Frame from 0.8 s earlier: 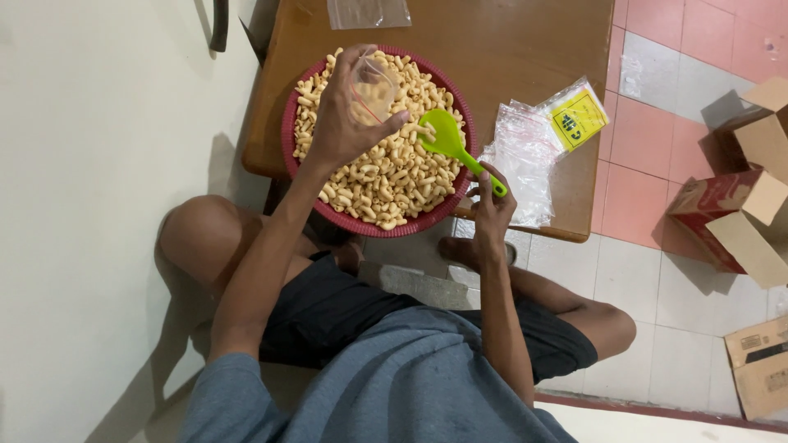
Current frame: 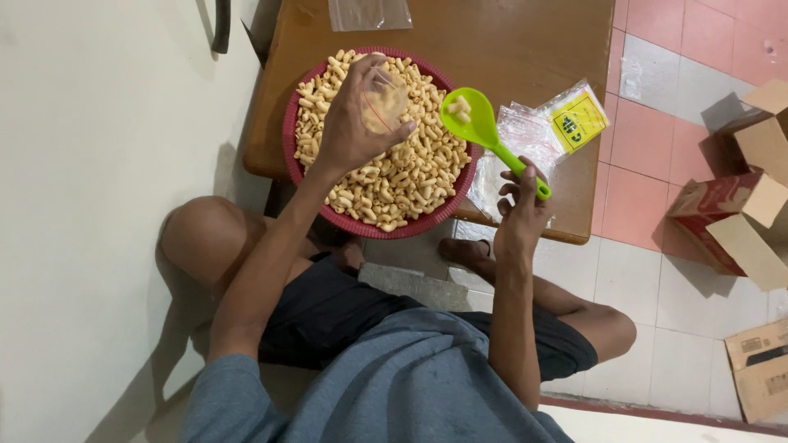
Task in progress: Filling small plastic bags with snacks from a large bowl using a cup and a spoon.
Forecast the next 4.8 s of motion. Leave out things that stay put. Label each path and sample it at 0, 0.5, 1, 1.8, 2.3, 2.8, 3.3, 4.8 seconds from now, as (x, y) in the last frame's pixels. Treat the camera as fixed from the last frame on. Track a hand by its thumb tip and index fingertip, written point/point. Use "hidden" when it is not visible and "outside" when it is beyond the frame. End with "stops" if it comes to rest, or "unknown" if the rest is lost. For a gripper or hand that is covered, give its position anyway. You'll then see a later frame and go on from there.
green plastic spoon: (488, 137) (439, 119) (470, 176) (466, 161) (474, 156) (467, 157) (477, 157) (460, 121)
small clear zip bag with snacks: (384, 100) (389, 103) (363, 84) (366, 86) (372, 90) (372, 92) (379, 95) (360, 81)
left hand: (414, 126)/(381, 62) (418, 126)/(386, 65) (400, 103)/(361, 45) (404, 106)/(365, 47) (407, 110)/(369, 50) (408, 113)/(371, 51) (412, 120)/(376, 55) (399, 101)/(356, 42)
right hand: (531, 170)/(521, 159) (454, 182)/(466, 160) (493, 177)/(496, 175) (499, 171)/(491, 167) (501, 179)/(499, 169) (491, 181)/(489, 169) (513, 181)/(504, 172) (469, 146)/(471, 131)

